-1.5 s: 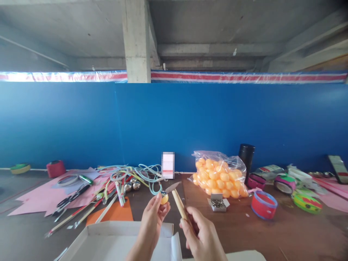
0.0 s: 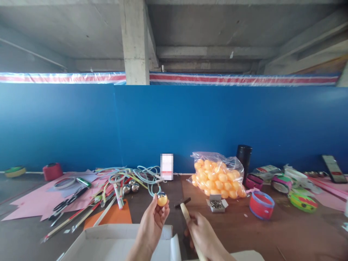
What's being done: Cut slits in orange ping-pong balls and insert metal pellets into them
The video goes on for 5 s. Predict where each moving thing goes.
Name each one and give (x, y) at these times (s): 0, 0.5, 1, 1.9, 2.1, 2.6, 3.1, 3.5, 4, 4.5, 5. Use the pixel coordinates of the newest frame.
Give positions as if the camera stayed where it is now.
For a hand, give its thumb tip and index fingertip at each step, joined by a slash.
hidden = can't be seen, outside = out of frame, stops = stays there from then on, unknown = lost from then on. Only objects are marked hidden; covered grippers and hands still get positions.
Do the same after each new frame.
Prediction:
orange ping-pong ball with metal studs: (162, 199) (165, 201) (167, 203) stops
left hand: (158, 197)/(162, 197) (161, 198)/(166, 199) (163, 199)/(168, 202) stops
right hand: (187, 217)/(184, 217) (188, 225)/(185, 223) (201, 208)/(198, 208) (219, 202)/(216, 205) (218, 203)/(216, 205) (218, 202)/(216, 206) (216, 201)/(215, 206) (214, 200)/(214, 205) (216, 202)/(214, 205) (217, 201)/(215, 204) (218, 196)/(218, 196)

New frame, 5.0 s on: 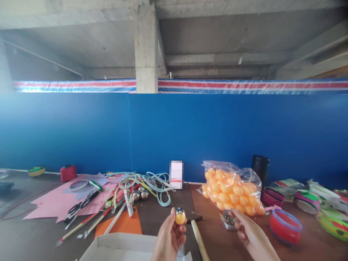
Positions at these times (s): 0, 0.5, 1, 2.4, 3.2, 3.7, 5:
small metal thumbtack: (231, 210) (233, 212) (231, 210) (226, 208) (225, 210) (224, 210) (220, 211)
right hand: (233, 212)/(232, 211) (233, 213)/(234, 209) (234, 212)/(235, 208) (229, 212)/(230, 208) (228, 215)/(229, 209) (227, 215)/(227, 208) (224, 216)/(223, 211)

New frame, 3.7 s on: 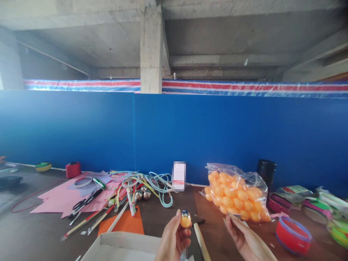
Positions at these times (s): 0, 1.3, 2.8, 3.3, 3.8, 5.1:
orange ping-pong ball with metal studs: (185, 220) (185, 219) (196, 230) stops
small metal thumbtack: (228, 215) (224, 215) (200, 229) stops
left hand: (180, 210)/(187, 218) (179, 210)/(188, 218) (195, 227)/(199, 222) (195, 227)/(199, 223) (194, 227)/(198, 224) (195, 226)/(199, 226)
right hand: (231, 220)/(231, 213) (228, 221)/(227, 215) (205, 231)/(203, 231) (207, 232)/(205, 233) (205, 231)/(205, 235) (204, 230)/(206, 237)

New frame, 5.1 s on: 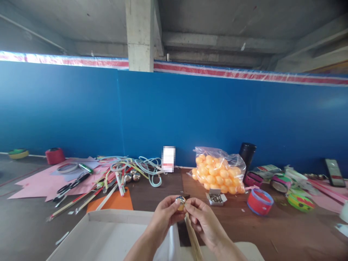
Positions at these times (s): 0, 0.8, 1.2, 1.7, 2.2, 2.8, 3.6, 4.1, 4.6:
orange ping-pong ball with metal studs: (181, 204) (180, 204) (181, 203) (181, 203) (181, 203) (181, 204) (181, 204) (171, 195) (167, 193)
small wooden-handled hammer: (191, 233) (191, 233) (191, 233) (191, 233) (191, 233) (191, 233) (191, 233) (189, 223) (189, 214)
left hand: (179, 200)/(183, 199) (179, 200)/(183, 199) (179, 200)/(184, 200) (179, 199)/(184, 199) (180, 199)/(184, 199) (181, 200)/(184, 200) (180, 201)/(184, 200) (170, 193)/(171, 191) (165, 192)/(166, 190)
right hand: (187, 203)/(189, 207) (186, 203)/(187, 207) (186, 204)/(186, 207) (186, 204)/(186, 208) (186, 203)/(187, 209) (186, 203)/(187, 209) (185, 202)/(189, 208) (188, 218)/(192, 215) (189, 216)/(188, 216)

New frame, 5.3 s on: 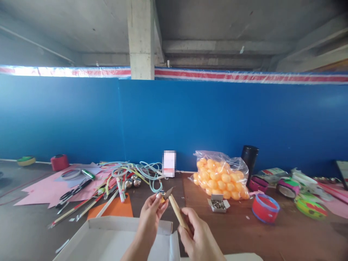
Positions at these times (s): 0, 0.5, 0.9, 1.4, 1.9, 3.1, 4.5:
right hand: (183, 227)/(180, 216) (184, 223)/(181, 214) (184, 222)/(181, 214) (183, 223)/(180, 214) (182, 221)/(180, 213) (184, 217)/(183, 209) (183, 223)/(179, 213)

